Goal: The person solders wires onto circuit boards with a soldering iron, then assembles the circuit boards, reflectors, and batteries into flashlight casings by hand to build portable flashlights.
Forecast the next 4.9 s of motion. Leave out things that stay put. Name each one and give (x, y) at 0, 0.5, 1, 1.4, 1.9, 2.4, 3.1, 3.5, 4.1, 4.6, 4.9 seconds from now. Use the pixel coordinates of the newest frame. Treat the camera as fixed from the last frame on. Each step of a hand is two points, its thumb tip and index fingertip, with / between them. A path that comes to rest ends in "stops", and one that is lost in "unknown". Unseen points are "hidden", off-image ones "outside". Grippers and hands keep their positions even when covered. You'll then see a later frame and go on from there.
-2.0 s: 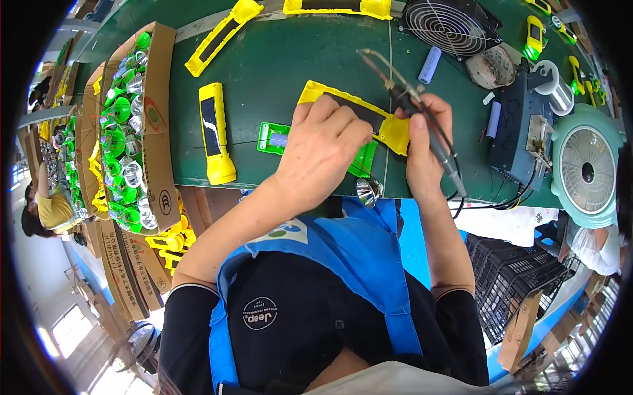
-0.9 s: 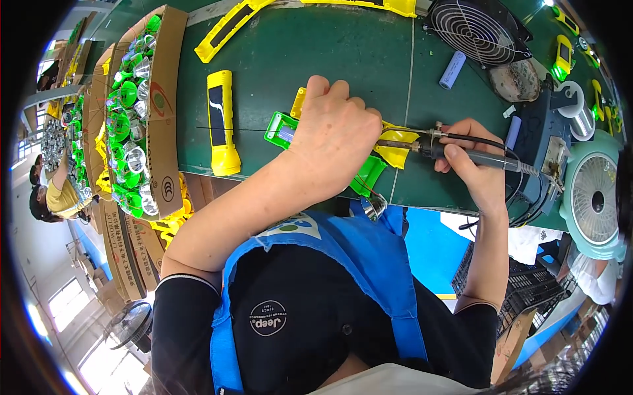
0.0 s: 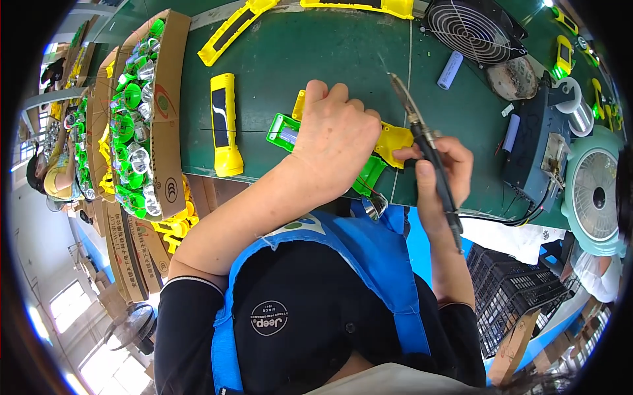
soldering iron: (423, 143) (426, 145) (434, 150) (454, 152) (447, 160) (429, 188) (410, 190) (408, 190) (453, 185) (467, 172) (474, 183)
yellow flashlight casing with solar panel: (386, 140) (385, 137) (389, 143) (386, 140) (352, 127) (352, 127) (352, 127) (352, 127) (349, 135) (337, 133) (315, 71)
green flashlight body with circuit board and reflector: (366, 173) (365, 171) (366, 174) (363, 172) (332, 165) (328, 173) (333, 169) (330, 169) (328, 172) (323, 166) (323, 109)
left hand: (355, 132)/(354, 130) (355, 132)/(354, 131) (357, 136)/(356, 134) (353, 135)/(354, 133) (317, 151)/(315, 149) (307, 171)/(313, 167) (312, 164)/(315, 163) (310, 163)/(312, 162) (311, 155)/(317, 143) (281, 158)/(306, 127) (262, 105)/(287, 65)
right hand: (418, 162)/(435, 141) (418, 160)/(433, 140) (429, 161)/(439, 143) (462, 162)/(462, 146) (458, 174)/(460, 158) (439, 194)/(439, 179) (409, 185)/(411, 176) (405, 186)/(409, 175) (467, 192)/(461, 175) (484, 185)/(479, 168) (489, 193)/(482, 175)

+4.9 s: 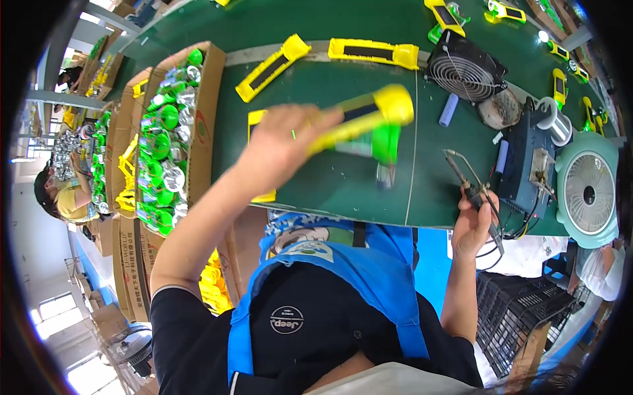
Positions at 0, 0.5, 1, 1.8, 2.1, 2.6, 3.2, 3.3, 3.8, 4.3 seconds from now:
soldering iron: (476, 197) (479, 191) (444, 198) (395, 200) (402, 152) (465, 188) (429, 211) (430, 214) (416, 219) (414, 224)
yellow flashlight casing with solar panel: (356, 115) outside (345, 13) stops
green flashlight body with circuit board and reflector: (361, 144) (349, 6) (343, 29) stops
yellow flashlight casing with solar panel: (257, 133) (257, 133) (244, 179) (365, 144) stops
green flashlight body with circuit board and reflector: hidden hidden hidden (151, 250) (155, 244) (329, 206) (368, 184) stops
left hand: (310, 140)/(336, 109) (348, 33)/outside (241, 181)/(257, 158) (156, 218)/(152, 205) (146, 246)/(143, 230) (296, 210)/(305, 188) (361, 169)/(361, 163) (358, 181)/(358, 176) (354, 188)/(355, 184) (356, 188)/(357, 184)
right hand: (488, 202)/(482, 191) (492, 197)/(484, 187) (452, 210)/(454, 190) (390, 211)/(402, 186) (406, 161)/(408, 141) (481, 214)/(477, 191) (440, 212)/(440, 205) (438, 214)/(439, 207) (423, 222)/(427, 217) (414, 230)/(426, 224)

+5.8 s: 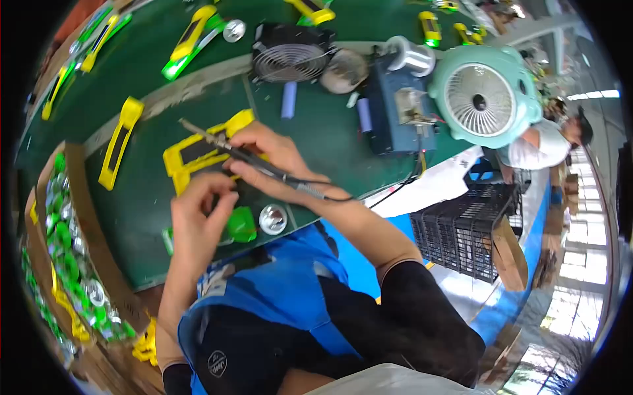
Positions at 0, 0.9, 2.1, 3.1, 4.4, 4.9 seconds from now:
soldering iron: (247, 158) (300, 180) (305, 185) (314, 182) (325, 190) (323, 194)
yellow flashlight casing with solar panel: (208, 170) (259, 189) (262, 190) (266, 188) (272, 199) (274, 202)
green flashlight body with circuit board and reflector: (226, 229) (226, 229) (226, 229) (226, 229) (260, 236) (265, 239)
left hand: (232, 197)/(229, 191) (219, 196)/(218, 198) (221, 200)/(221, 197) (222, 196)/(220, 195) (244, 210)/(246, 206) (245, 213)/(246, 211)
right hand: (239, 168)/(238, 147) (302, 173)/(301, 170) (306, 180)/(307, 175) (325, 185)/(323, 173) (325, 183)/(323, 179) (318, 192)/(321, 182)

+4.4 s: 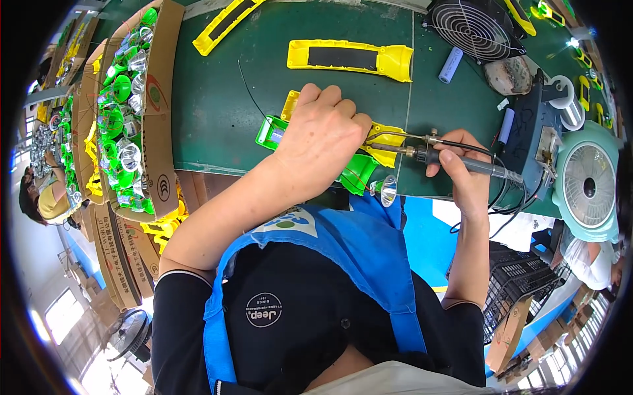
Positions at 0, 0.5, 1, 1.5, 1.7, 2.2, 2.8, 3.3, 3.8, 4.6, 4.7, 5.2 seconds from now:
soldering iron: (437, 158) (435, 161) (441, 133) (430, 152) (426, 145) (423, 158) (411, 173) (384, 187) (385, 191) (477, 164) (472, 169) (373, 168)
yellow flashlight casing with solar panel: (374, 138) (376, 142) (374, 111) (371, 110) (362, 95) (343, 104) (330, 113) stops
green flashlight body with circuit board and reflector: (346, 170) (350, 175) (352, 142) (365, 152) (369, 154) (325, 152) (317, 166) (318, 170) (319, 173) (357, 153) (346, 152) (298, 167)
left hand: (345, 134)/(349, 131) (344, 138)/(346, 136) (358, 112)/(358, 108) (383, 119)/(376, 118) (367, 126)/(366, 126) (290, 148)/(301, 138) (299, 167)/(298, 163) (299, 172)/(297, 169) (298, 172)/(295, 170) (335, 156)/(341, 149) (326, 141)/(344, 123) (278, 146)/(285, 143)
right hand: (443, 152)/(439, 146) (435, 157)/(437, 148) (424, 146)/(439, 132) (420, 146)/(438, 125) (412, 143)/(430, 121) (420, 165)/(422, 146) (423, 171)/(415, 163) (388, 181)/(391, 175) (389, 188)/(393, 177) (475, 169)/(469, 155) (471, 174)/(468, 158) (359, 181)/(370, 163)

